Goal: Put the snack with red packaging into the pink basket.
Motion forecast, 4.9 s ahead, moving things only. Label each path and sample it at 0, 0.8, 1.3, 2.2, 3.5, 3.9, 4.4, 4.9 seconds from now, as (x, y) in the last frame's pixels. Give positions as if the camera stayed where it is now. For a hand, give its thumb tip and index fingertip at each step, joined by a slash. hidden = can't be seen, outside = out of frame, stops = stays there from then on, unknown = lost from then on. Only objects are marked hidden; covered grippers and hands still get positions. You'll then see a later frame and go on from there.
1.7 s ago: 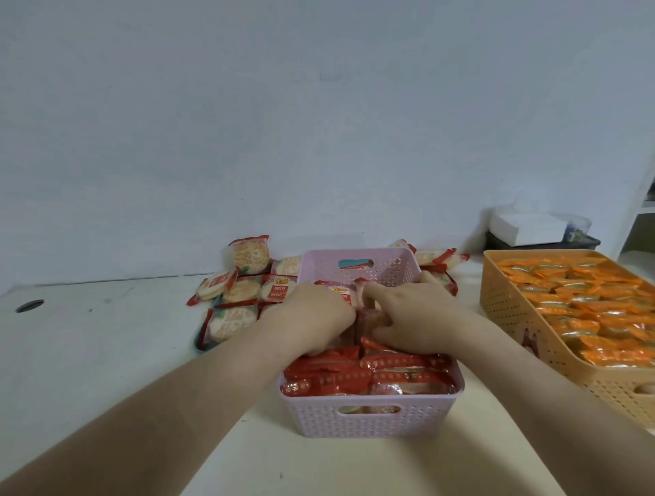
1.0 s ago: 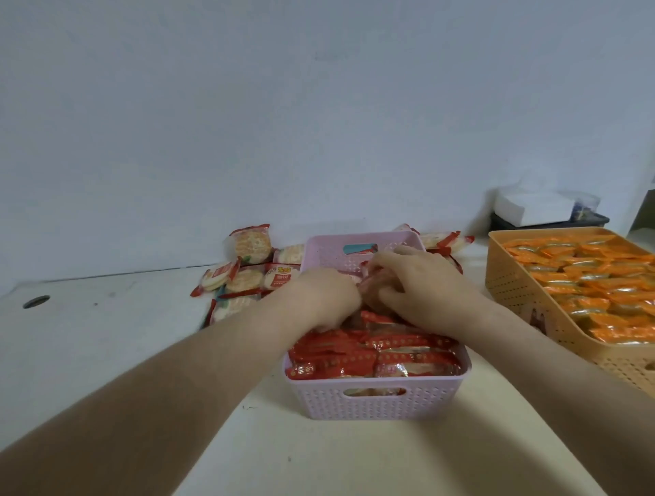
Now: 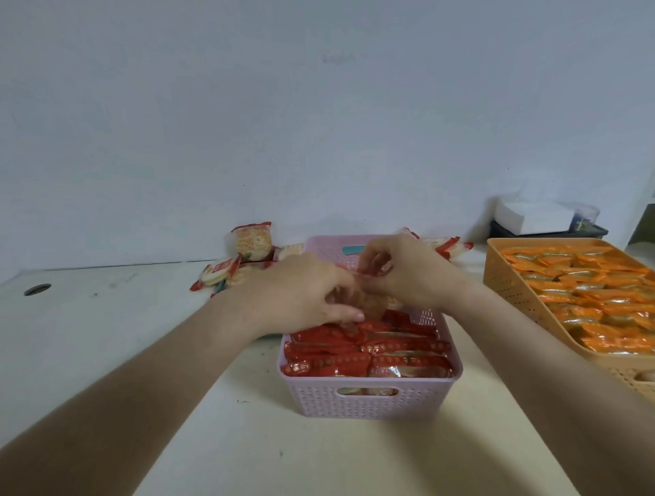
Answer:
red-edged rice cracker packet: (376, 300) (365, 293) (369, 298) (382, 307) (369, 330) stops
red-edged rice cracker packet: (339, 288) (339, 288) (344, 282) (338, 290) (305, 324) stops
bunch of red-edged rice cracker packets: (440, 248) (440, 248) (440, 248) (440, 248) (440, 248) (394, 236) (347, 239) (318, 224)
left hand: (366, 312)/(351, 305) (370, 307)/(352, 308) (362, 291)/(329, 314) (329, 283)/(354, 270) (277, 303)/(268, 264) (275, 279)/(283, 279) (298, 274)/(305, 243) (305, 255)/(317, 214)
right hand: (350, 281)/(358, 273) (372, 288)/(378, 284) (353, 296)/(358, 285) (373, 289)/(365, 289) (401, 232)/(448, 223) (397, 251)/(410, 234) (345, 249)/(369, 236) (336, 222)/(337, 239)

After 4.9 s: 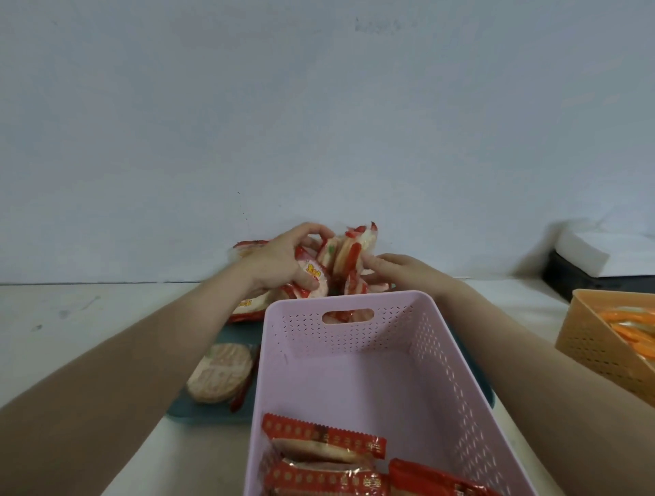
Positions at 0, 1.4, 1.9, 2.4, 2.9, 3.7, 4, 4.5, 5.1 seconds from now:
bunch of red-edged rice cracker packets: (340, 261) (394, 288) (379, 300) (375, 300) (377, 332) (327, 338) (304, 381) (316, 375) (306, 383)
red-edged rice cracker packet: (309, 278) (333, 333) (331, 405) (317, 435) stops
left hand: (314, 291)/(334, 238) (331, 353)/(322, 312) (327, 413)/(335, 395) (315, 313)/(298, 259) (338, 399)/(355, 394) (320, 375)/(329, 368) (279, 338)/(278, 315) (298, 337)/(296, 363) (232, 378)/(234, 299)
right hand: (361, 253)/(358, 271) (386, 295)/(375, 262) (365, 319)/(361, 272) (366, 293)/(344, 269) (363, 328)/(375, 287) (335, 325)/(334, 305) (306, 339)/(287, 341) (291, 338)/(315, 368) (383, 254)/(395, 247)

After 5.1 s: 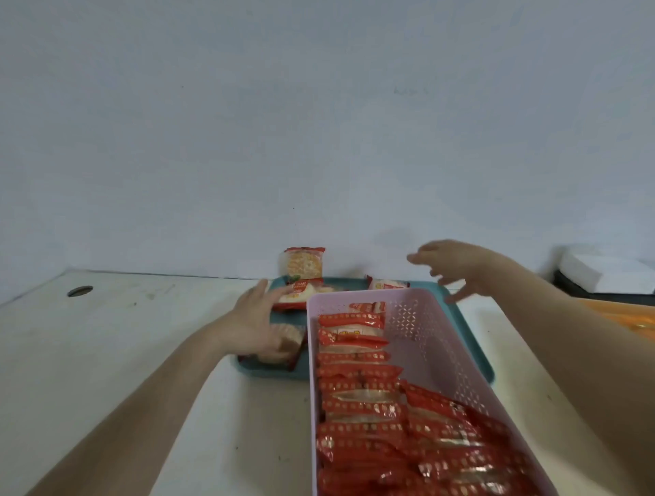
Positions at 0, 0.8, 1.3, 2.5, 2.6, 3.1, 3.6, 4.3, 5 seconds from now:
bunch of red-edged rice cracker packets: (304, 266) (342, 270) (389, 231) (439, 295) (444, 299) (434, 325) (424, 338) (438, 339) (418, 365)
left hand: (289, 344)/(290, 287) (345, 262)/(338, 264) (389, 221)/(384, 198) (419, 311)/(431, 276) (434, 321)/(443, 281) (432, 356)/(403, 350) (424, 378)/(399, 371) (416, 370)/(395, 375) (388, 365)/(391, 332)
right hand: (408, 257)/(417, 254) (363, 262)/(364, 292) (395, 207)/(384, 226) (441, 301)/(476, 255) (439, 311)/(435, 242) (435, 345)/(433, 327) (421, 375)/(437, 368) (405, 321)/(435, 324) (432, 395)/(389, 363)

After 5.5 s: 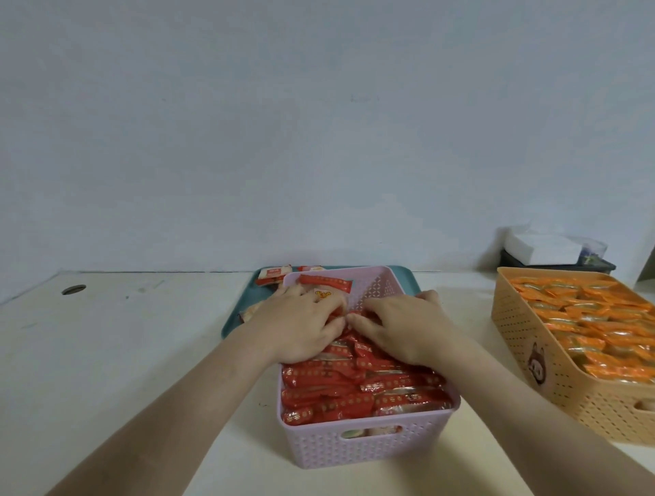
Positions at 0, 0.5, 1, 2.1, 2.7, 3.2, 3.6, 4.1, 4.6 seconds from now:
bunch of red-edged rice cracker packets: (274, 274) (274, 274) (274, 274) (284, 236) (372, 235) (389, 236) (366, 259) (360, 271) (350, 280)
red-edged rice cracker packet: hidden hidden hidden (267, 238) (322, 256) (368, 277) (369, 299) (368, 310) (368, 310)
left hand: (347, 315)/(343, 314) (336, 299)/(336, 298) (271, 278)/(283, 265) (284, 240)/(282, 230) (332, 240)/(350, 235) (365, 276)/(377, 254) (364, 305)/(357, 306) (354, 290)/(347, 285) (350, 290)/(326, 308)
right hand: (346, 310)/(370, 325) (345, 283)/(361, 302) (338, 271)/(333, 281) (280, 210)/(281, 249) (364, 241)/(373, 213) (382, 244)/(393, 205) (365, 266)/(342, 233) (356, 263)/(345, 230) (333, 289)/(348, 279)

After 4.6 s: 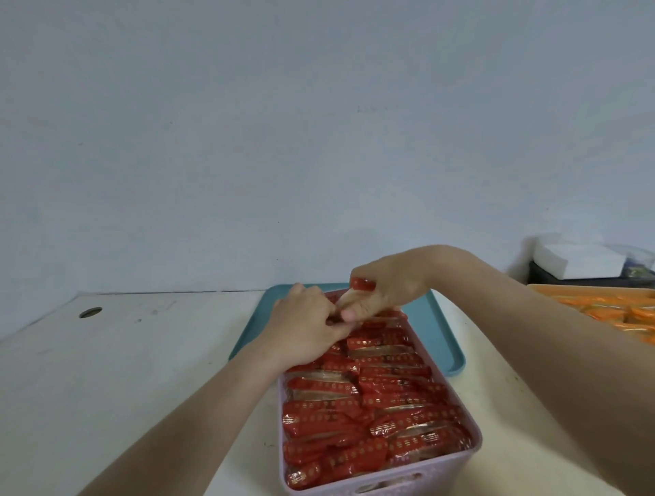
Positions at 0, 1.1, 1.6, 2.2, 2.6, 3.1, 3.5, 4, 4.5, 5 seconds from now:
bunch of red-edged rice cracker packets: (360, 305) (358, 319) (358, 327) (369, 323) (369, 323) (369, 323) (369, 323) (369, 323) hidden hidden
red-edged rice cracker packet: hidden hidden hidden hidden (280, 334) (269, 321) (263, 245) (303, 307) (318, 312) (316, 322)
red-edged rice cracker packet: (301, 301) (301, 301) (301, 301) (301, 301) (301, 301) (298, 301) (310, 288) (333, 264) (359, 302) (363, 312)
left hand: (361, 317)/(335, 336) (335, 321)/(332, 300) (326, 315)/(342, 302) (326, 295)/(312, 331) (306, 329)/(311, 303) (273, 335)/(284, 304) (279, 254)/(269, 212) (330, 312)/(334, 307) (316, 309)/(326, 314) (347, 339)/(343, 301)
right hand: (340, 319)/(358, 304) (347, 315)/(353, 312) (355, 306)/(349, 306) (348, 297)/(367, 322) (330, 275)/(330, 275) (291, 305)/(299, 300) unknown

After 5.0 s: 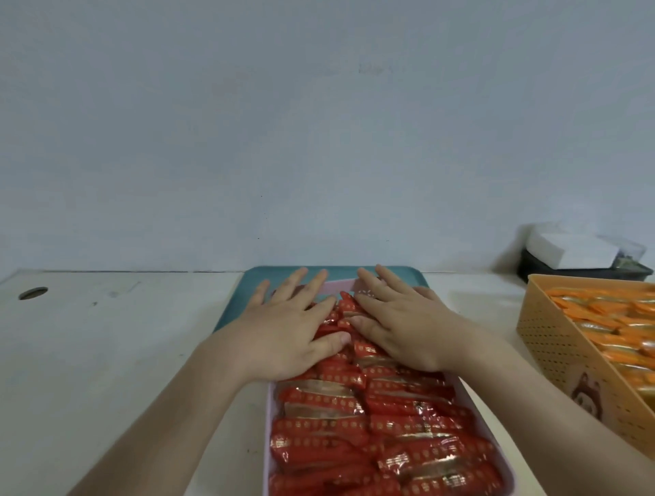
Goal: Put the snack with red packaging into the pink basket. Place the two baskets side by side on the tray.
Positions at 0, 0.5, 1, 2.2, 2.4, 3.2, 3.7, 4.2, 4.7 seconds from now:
pink plastic basket: (377, 407) (377, 407) (366, 395) (272, 294) (273, 294) (277, 299) (277, 299) (277, 299) (272, 293)
orange basket of orange snacks: (599, 358) (599, 358) (599, 358) (599, 358) (599, 358) (585, 360) (490, 289) (381, 291) (385, 289)
left hand: (346, 333)/(339, 289) (360, 402)/(336, 333) (329, 454)/(323, 372) (208, 282)/(222, 281) (224, 288)/(220, 262) outside/(621, 389) (488, 294)/(505, 314) (368, 296)/(373, 302) (295, 314)/(302, 296)
right hand: (351, 314)/(349, 290) (348, 369)/(348, 311) (440, 364)/(432, 393) (313, 274)/(300, 276) (309, 289)/(303, 299) outside outside/(639, 287) (462, 293)/(437, 287) (462, 283)/(441, 284)

